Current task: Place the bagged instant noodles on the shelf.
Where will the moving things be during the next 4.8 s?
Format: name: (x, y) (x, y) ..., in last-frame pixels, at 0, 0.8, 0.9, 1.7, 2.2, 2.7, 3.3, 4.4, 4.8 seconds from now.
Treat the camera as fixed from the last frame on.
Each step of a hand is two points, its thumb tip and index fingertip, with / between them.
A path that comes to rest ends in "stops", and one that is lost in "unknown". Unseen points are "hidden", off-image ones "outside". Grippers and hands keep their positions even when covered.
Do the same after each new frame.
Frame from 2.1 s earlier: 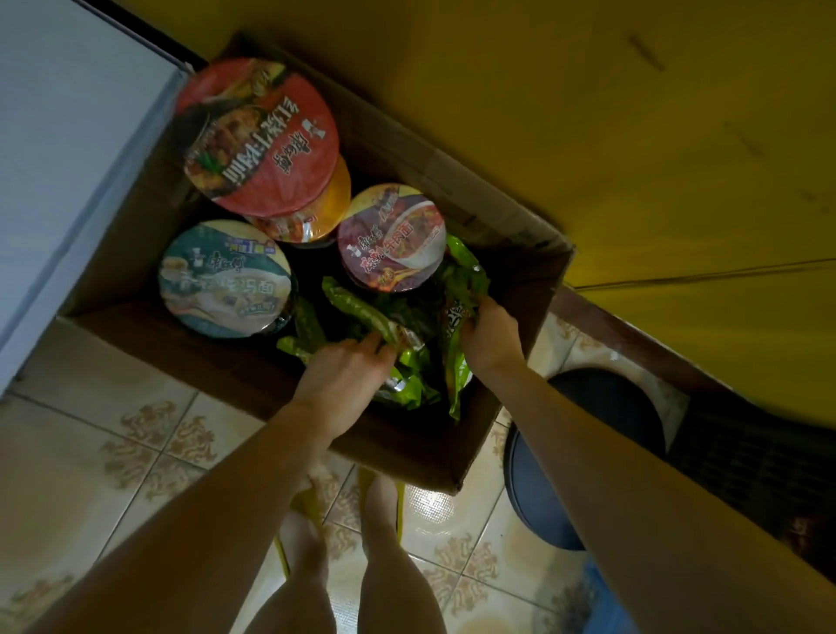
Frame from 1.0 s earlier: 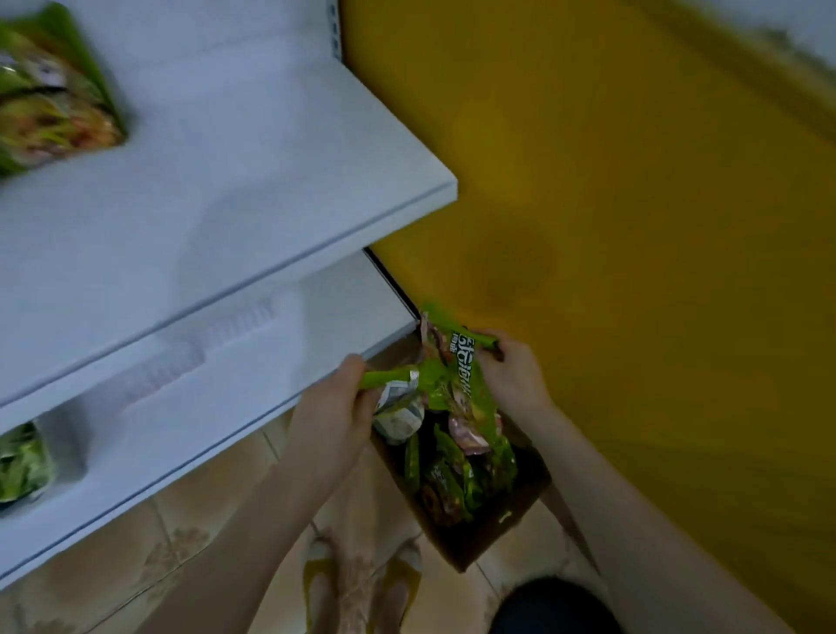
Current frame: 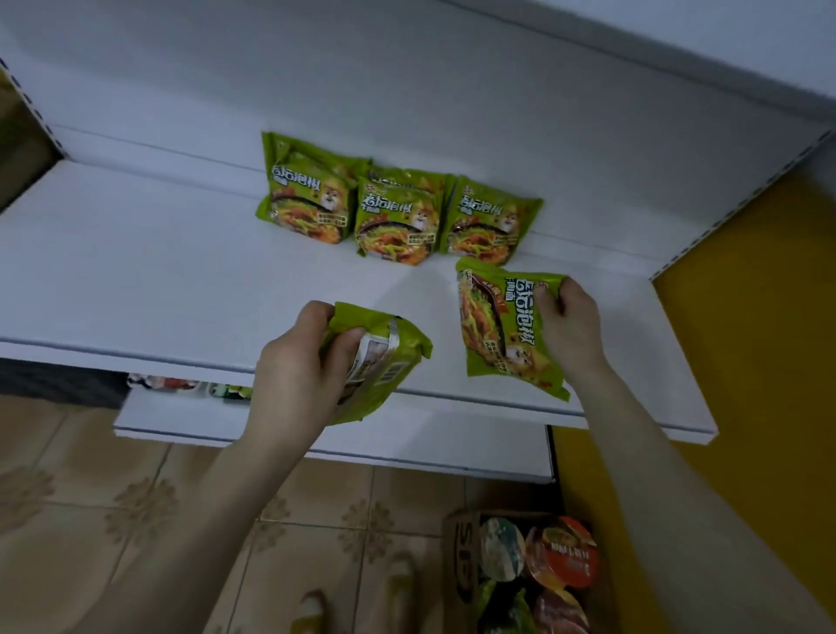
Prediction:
green instant noodle bag: (509, 327) (477, 251) (476, 250) (475, 241) (478, 239) (488, 231) stops
green instant noodle bag: (372, 361) (398, 293) (402, 289) (423, 287) (425, 287) (421, 264) (388, 272) (270, 240) (291, 226)
left hand: (359, 328)/(337, 327) (375, 261)/(357, 271) (377, 262)/(365, 270) (400, 260)/(388, 265) (403, 260)/(388, 264) (417, 257)/(414, 257) (305, 279)/(263, 273) (267, 293)/(257, 290) (300, 336)/(289, 334)
right hand: (540, 283)/(537, 299) (470, 218)/(475, 223) (465, 220)/(470, 206) (484, 233)/(491, 214) (499, 229)/(501, 208) (422, 216)/(407, 258) (386, 231)/(362, 211) (311, 258)/(316, 237) (314, 229)/(321, 204)

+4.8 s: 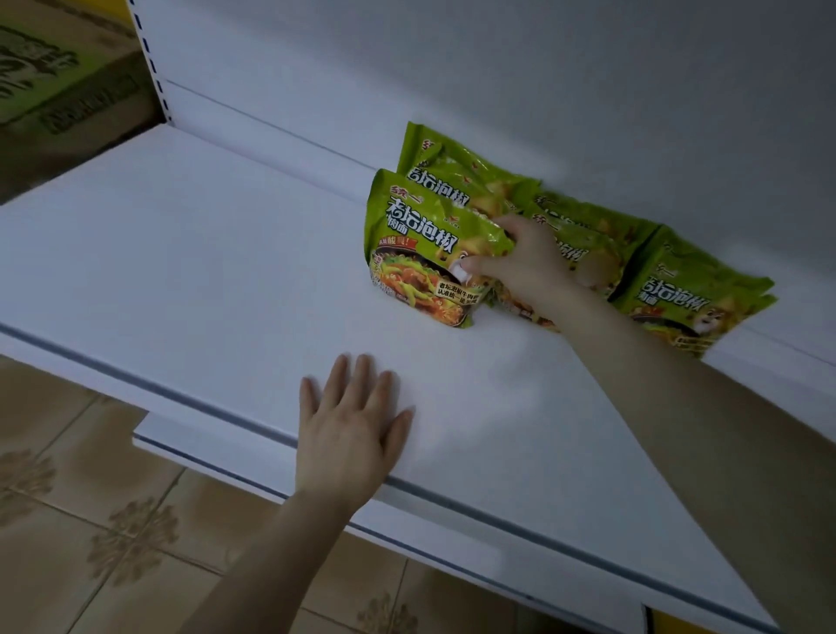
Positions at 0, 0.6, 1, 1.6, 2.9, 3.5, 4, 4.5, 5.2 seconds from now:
green instant noodle bag: (431, 251) (433, 229) stops
left hand: (401, 412)/(380, 398) (401, 411)/(379, 392) (400, 409)/(379, 390) (501, 502)/(474, 476) outside outside outside outside outside
right hand: (455, 261)/(469, 227) (467, 229)/(493, 185) (470, 221)/(487, 196) (569, 359)/(562, 351) outside outside outside outside outside

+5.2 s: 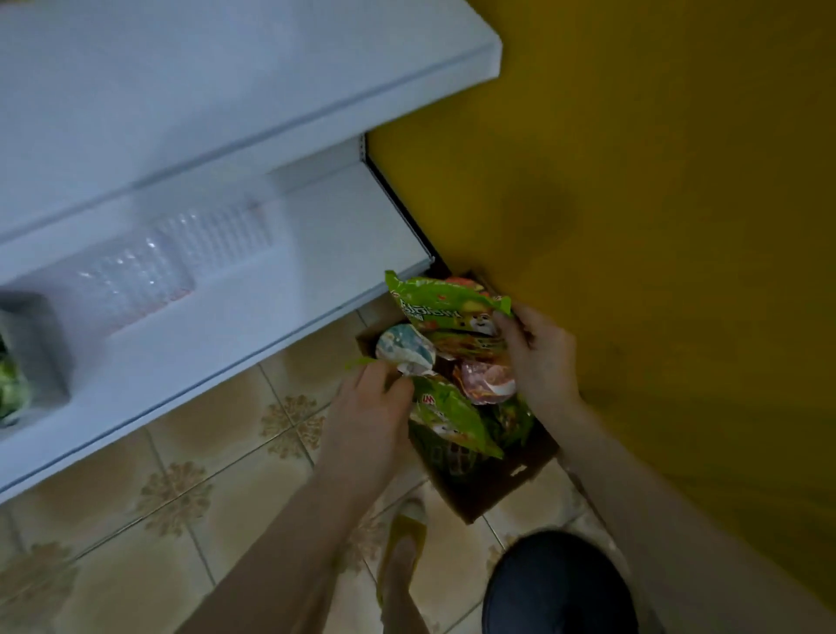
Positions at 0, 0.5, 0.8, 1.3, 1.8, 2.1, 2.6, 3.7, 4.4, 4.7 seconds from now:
green instant noodle bag: (451, 316) (273, 260) outside outside outside outside outside outside stops
green instant noodle bag: (444, 412) (25, 431) hidden hidden hidden hidden outside outside outside outside
left hand: (406, 401)/(398, 403) outside/(20, 473) outside unknown
right hand: (498, 314)/(496, 308) (329, 209)/(339, 216) outside/(25, 128) outside outside outside outside outside outside outside

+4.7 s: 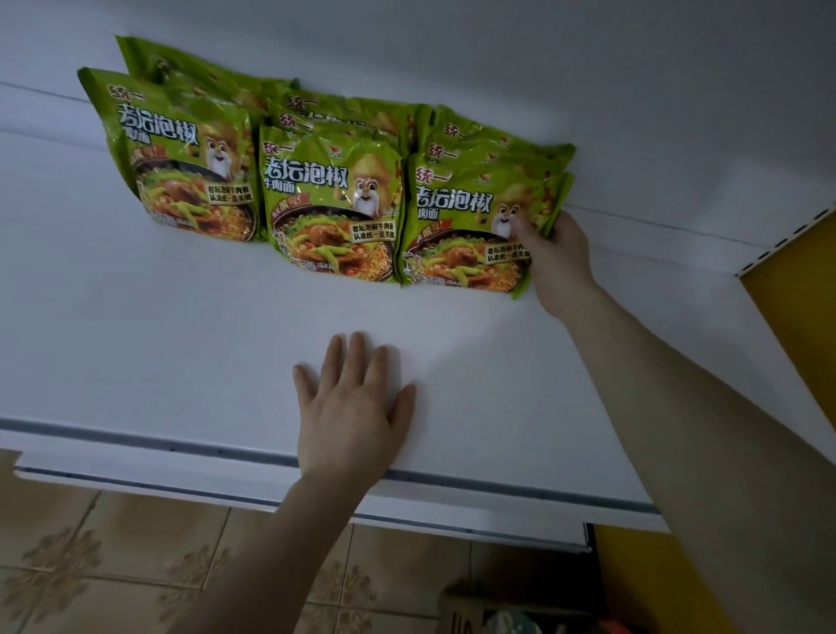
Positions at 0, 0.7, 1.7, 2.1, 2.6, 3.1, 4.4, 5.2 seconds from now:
green instant noodle bag: (477, 225) (475, 225) (486, 210) stops
left hand: (408, 385)/(378, 367) (409, 385)/(380, 359) outside outside outside outside outside outside
right hand: (513, 217)/(520, 214) (515, 264)/(523, 285) outside outside outside outside outside outside

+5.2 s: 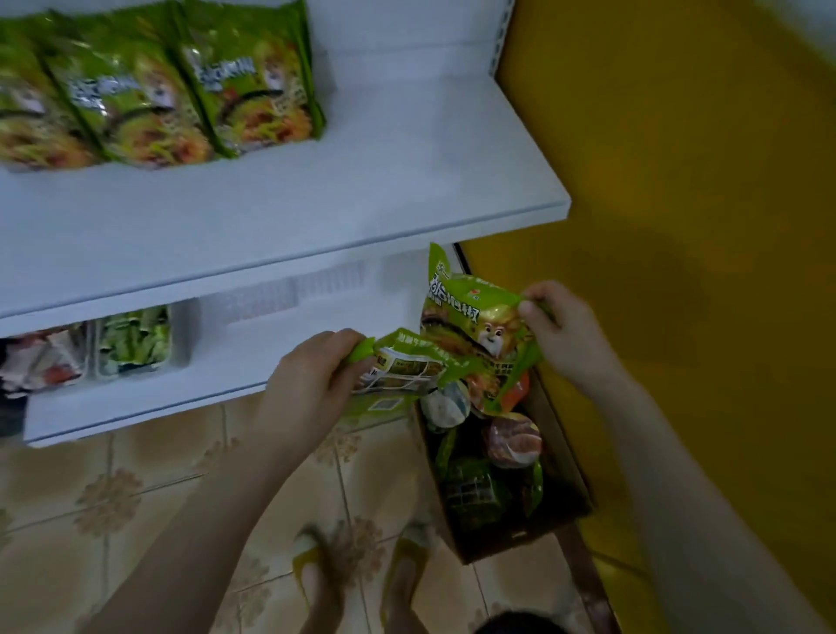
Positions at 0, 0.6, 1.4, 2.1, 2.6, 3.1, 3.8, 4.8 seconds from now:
green instant noodle bag: (473, 329) (145, 255) outside (7, 137) (0, 130) outside outside outside
green instant noodle bag: (398, 373) outside outside outside outside outside outside (99, 154)
left hand: (371, 356)/(362, 360) outside outside outside outside outside outside (92, 217)/(50, 210)
right hand: (519, 300)/(513, 299) (174, 196)/(161, 200) outside outside outside outside outside (144, 147)/(145, 120)

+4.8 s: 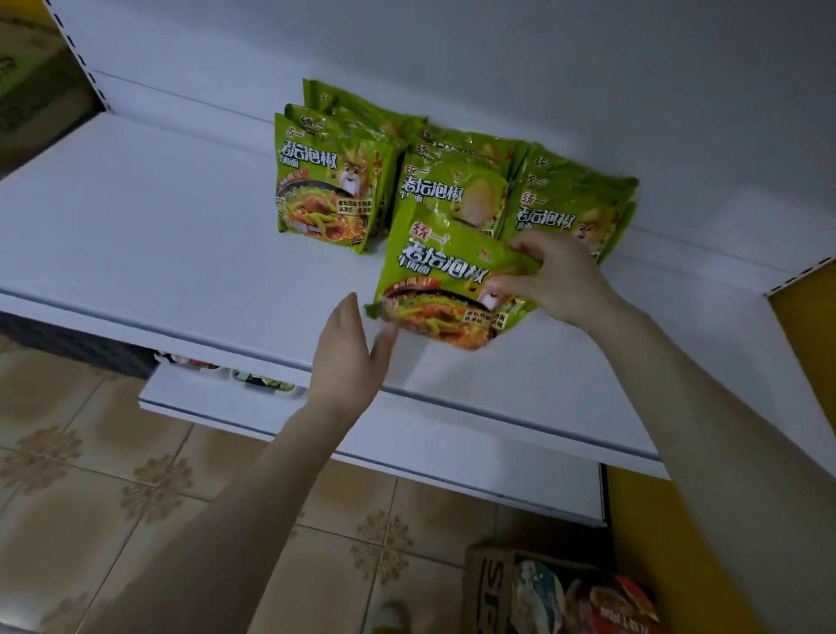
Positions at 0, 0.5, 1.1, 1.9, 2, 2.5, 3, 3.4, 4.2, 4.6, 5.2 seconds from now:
green instant noodle bag: (447, 281) (443, 226) (445, 228) hidden hidden hidden hidden hidden hidden hidden (542, 307)
left hand: (390, 319)/(352, 289) (412, 352)/(387, 350) (421, 371)/(408, 364) outside outside outside outside outside outside outside outside
right hand: (480, 285)/(491, 259) (462, 211)/(472, 183) (475, 201)/(481, 198) outside outside outside outside outside outside outside outside/(720, 629)

